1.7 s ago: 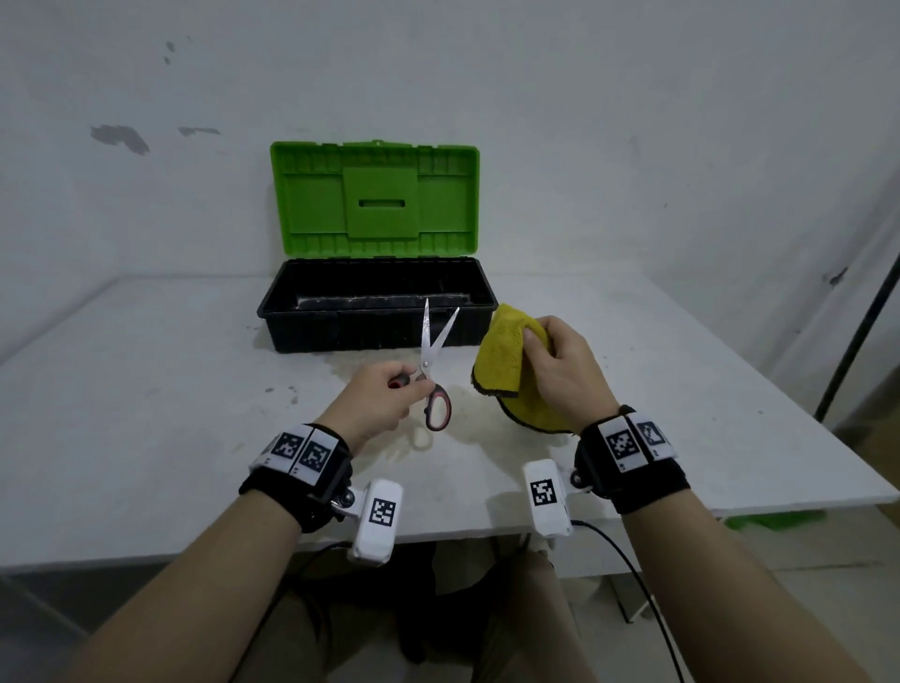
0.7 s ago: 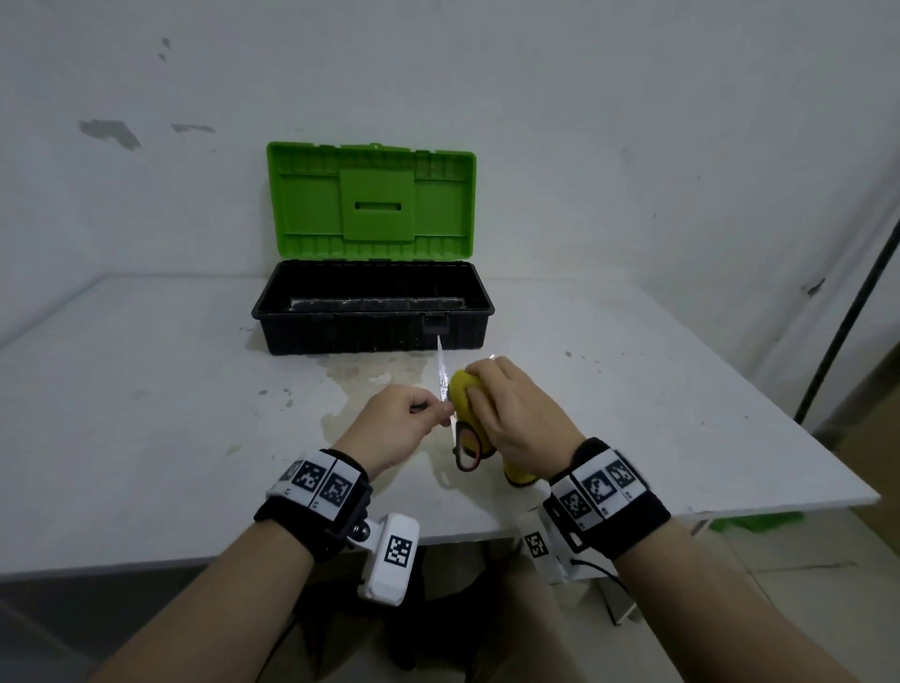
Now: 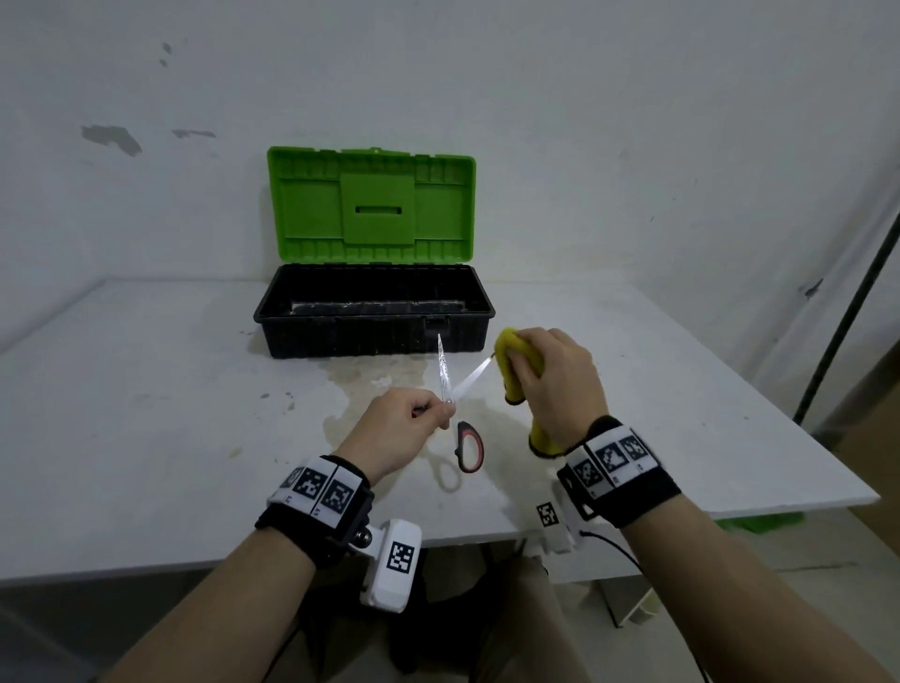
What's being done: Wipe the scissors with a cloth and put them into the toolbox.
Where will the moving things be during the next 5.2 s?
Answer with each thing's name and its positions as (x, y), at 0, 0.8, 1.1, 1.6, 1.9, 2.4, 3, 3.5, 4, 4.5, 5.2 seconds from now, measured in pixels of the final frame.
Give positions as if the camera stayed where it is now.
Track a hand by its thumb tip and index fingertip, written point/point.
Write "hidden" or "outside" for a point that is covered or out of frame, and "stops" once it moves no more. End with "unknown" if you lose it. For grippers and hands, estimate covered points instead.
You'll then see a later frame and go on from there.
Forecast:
scissors with red and black handles: (451, 401) (454, 405) (449, 408) (452, 404) (447, 407) (447, 415) (442, 401) (432, 402) (443, 416) stops
yellow cloth: (525, 383) (489, 437) (505, 406) (490, 427) (526, 390) (490, 424) (513, 408) (517, 407) (475, 443) (498, 400) (500, 437)
left hand: (453, 401)/(448, 426) (455, 401)/(452, 425) (450, 406)/(441, 435) (454, 402)/(448, 427) (448, 408)/(444, 434) (449, 414)/(443, 439) (435, 407)/(432, 405) (426, 410)/(425, 403) (444, 416)/(440, 416) (440, 429)/(439, 427) (440, 426)/(441, 420)
right hand: (513, 351)/(512, 341) (468, 403)/(465, 390) (495, 368)/(492, 360) (467, 394)/(468, 383) (527, 355)/(525, 347) (479, 387)/(479, 379) (512, 366)/(510, 362) (516, 362)/(514, 361) (448, 416)/(450, 404) (486, 365)/(484, 361) (459, 400)/(463, 395)

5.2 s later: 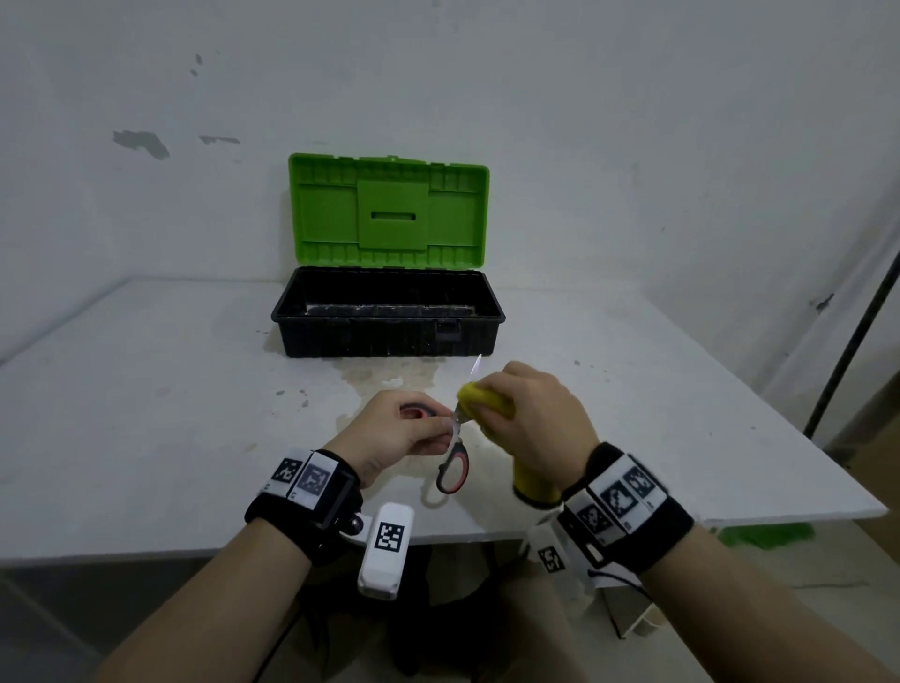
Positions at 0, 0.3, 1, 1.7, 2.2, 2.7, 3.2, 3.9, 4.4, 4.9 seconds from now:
scissors with red and black handles: (457, 420) (464, 432) (460, 422) (456, 414) (457, 421) (444, 443) (443, 415) (452, 404) (443, 416) (440, 413)
yellow cloth: (509, 437) (510, 405) (504, 395) (513, 439) (481, 471) (483, 465) (494, 477) (503, 455) (503, 452) (506, 447)
left hand: (450, 425)/(451, 420) (453, 437)/(455, 433) (453, 429)/(454, 424) (429, 387)/(438, 416) (430, 383)/(423, 424) (431, 387)/(423, 426) (411, 382)/(410, 417) (442, 402)/(449, 413) (436, 416)/(449, 424) (429, 423)/(453, 407)
right hand: (470, 400)/(474, 395) (490, 364)/(493, 368) (485, 349)/(486, 353) (496, 388)/(498, 380) (444, 428)/(444, 422) (449, 429)/(440, 422) (469, 433)/(462, 434) (467, 412)/(463, 405) (471, 409)/(468, 403) (482, 407)/(476, 401)

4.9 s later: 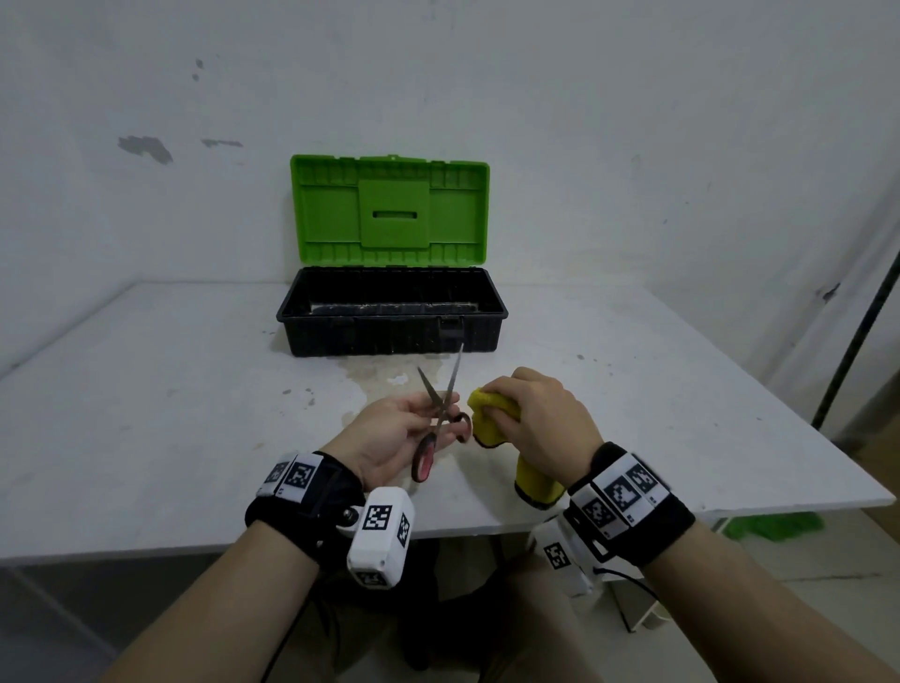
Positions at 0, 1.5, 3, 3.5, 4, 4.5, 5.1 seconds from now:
scissors with red and black handles: (444, 408) (431, 405) (452, 421) (455, 413) (456, 415) (457, 422) (463, 414)
yellow cloth: (510, 441) (497, 437) (498, 422) (490, 443) (490, 452) (505, 437) (501, 435)
left hand: (434, 418)/(457, 402) (431, 408)/(432, 418) (448, 426)/(441, 426) (451, 422)/(446, 421) (451, 424)/(448, 422) (451, 422)/(447, 421) (458, 413)/(454, 414)
right hand: (486, 401)/(480, 396) (480, 396)/(476, 392) (486, 381)/(485, 378) (465, 400)/(468, 397) (460, 404)/(470, 403) (476, 385)/(490, 382) (484, 401)/(478, 382)

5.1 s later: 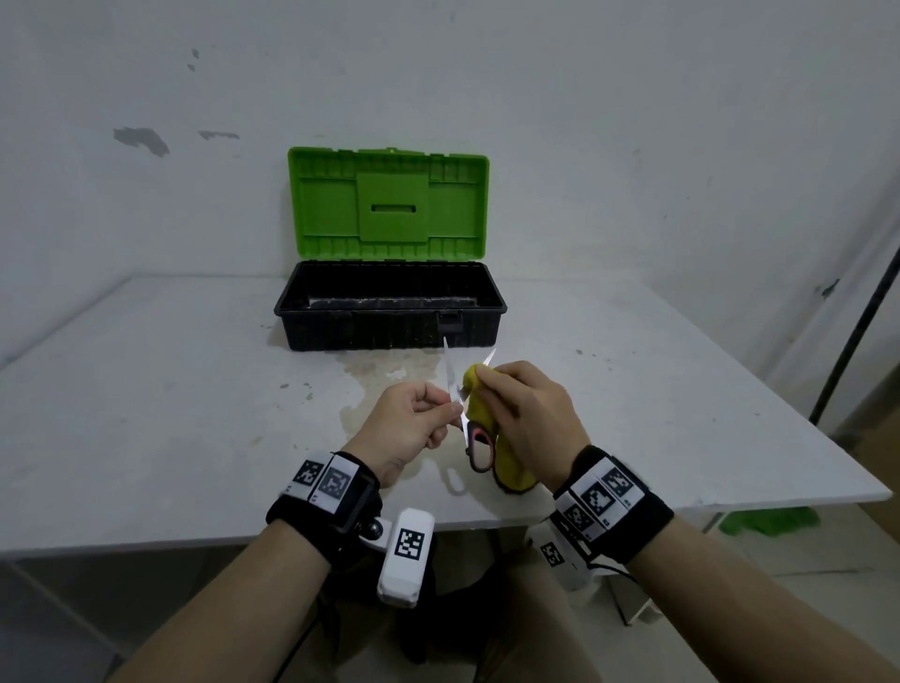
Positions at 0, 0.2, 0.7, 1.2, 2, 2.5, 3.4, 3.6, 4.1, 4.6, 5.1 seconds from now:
scissors with red and black handles: (461, 408) (460, 407) (451, 409) (434, 414) (438, 423) (443, 425) (450, 424) (454, 432) (451, 420) stops
yellow cloth: (499, 430) (499, 440) (526, 413) (496, 463) (489, 421) (491, 415) (493, 476) (497, 440) (494, 469) (491, 471) (503, 468)
left hand: (456, 408)/(452, 408) (455, 414)/(450, 413) (449, 422)/(447, 414) (426, 420)/(428, 419) (434, 423)/(434, 427) (438, 427)/(437, 430) (442, 427)/(443, 430) (449, 437)/(448, 436) (432, 398)/(442, 422) (430, 387)/(442, 420) (422, 397)/(440, 418)
right hand: (482, 395)/(476, 377) (475, 404)/(467, 392) (512, 367)/(503, 360) (463, 413)/(454, 399) (463, 370)/(458, 367) (468, 361)/(464, 365) (450, 416)/(448, 418) (464, 376)/(462, 380) (449, 412)/(449, 413) (439, 409)/(438, 419) (459, 407)/(460, 412)

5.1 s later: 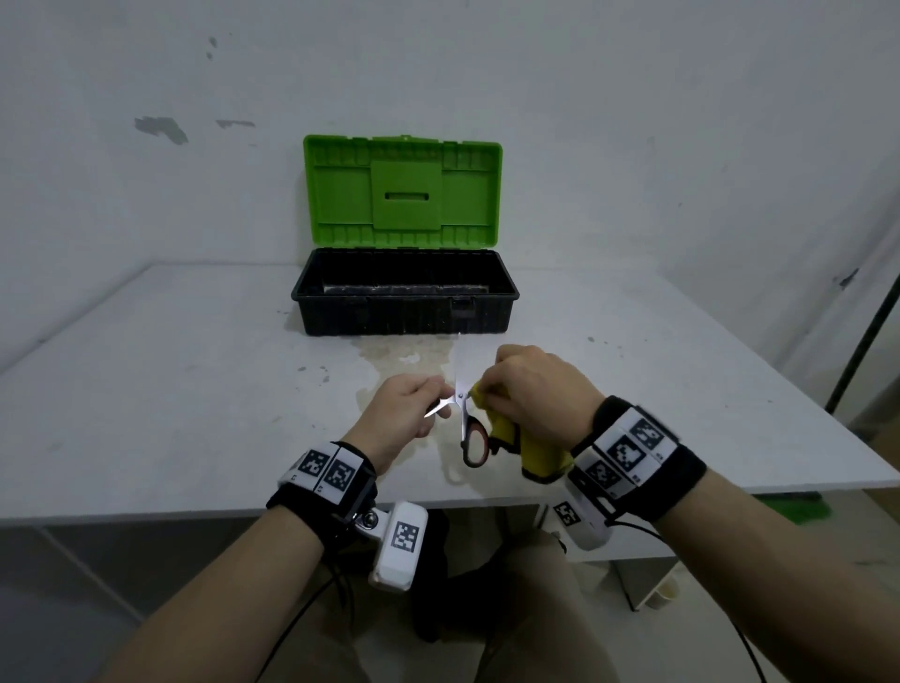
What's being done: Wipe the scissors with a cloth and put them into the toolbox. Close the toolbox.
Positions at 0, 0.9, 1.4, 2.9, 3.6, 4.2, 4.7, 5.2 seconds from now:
scissors with red and black handles: (460, 397) (466, 386) (458, 364) (464, 321) (440, 288) (374, 263) hidden hidden
yellow cloth: (520, 437) (515, 432) (569, 394) stops
left hand: (437, 378)/(454, 399) (454, 381)/(452, 405) (445, 366)/(449, 387) (433, 344)/(444, 348) (427, 302)/(432, 311) (295, 268)/(306, 276) (305, 289)/(309, 277) (306, 250)/(300, 248)
right hand: (473, 387)/(474, 392) (473, 381)/(467, 381) (549, 343)/(546, 347) (482, 347)/(484, 357) (426, 311)/(454, 329) (360, 260)/(388, 269) (326, 292)/(331, 285) (384, 242)/(414, 261)

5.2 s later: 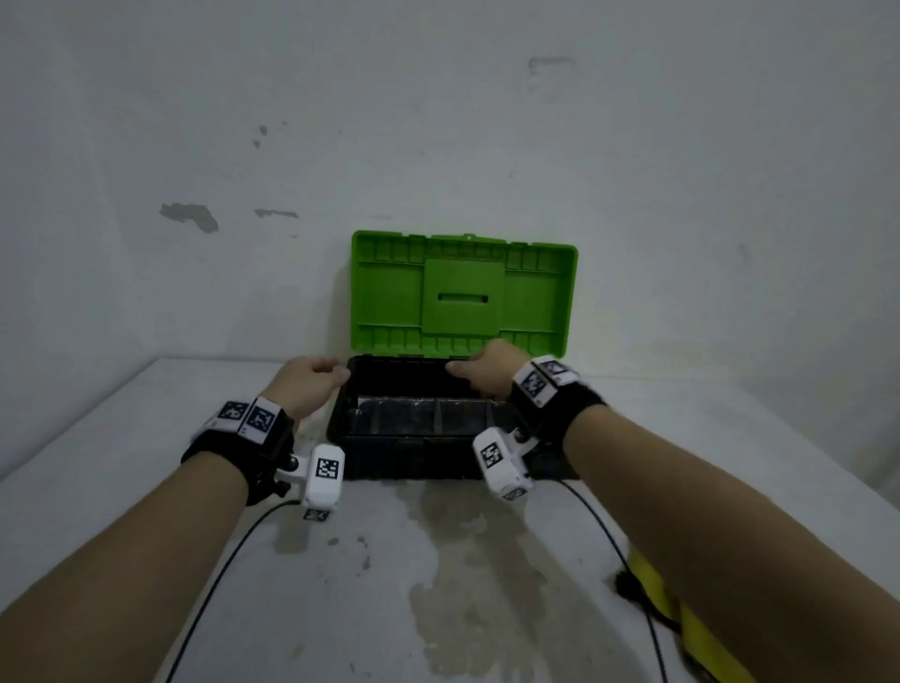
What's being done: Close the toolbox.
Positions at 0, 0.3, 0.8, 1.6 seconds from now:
green toolbox lid: (463, 296) (462, 297) (460, 300) (471, 385)
left hand: (348, 371)/(338, 363) (372, 310)/(350, 308) (350, 230)/(364, 253) (331, 424)/(329, 396)
right hand: (445, 365)/(479, 386) (542, 298)/(566, 322) (600, 233)/(575, 273) (590, 420)/(602, 411)

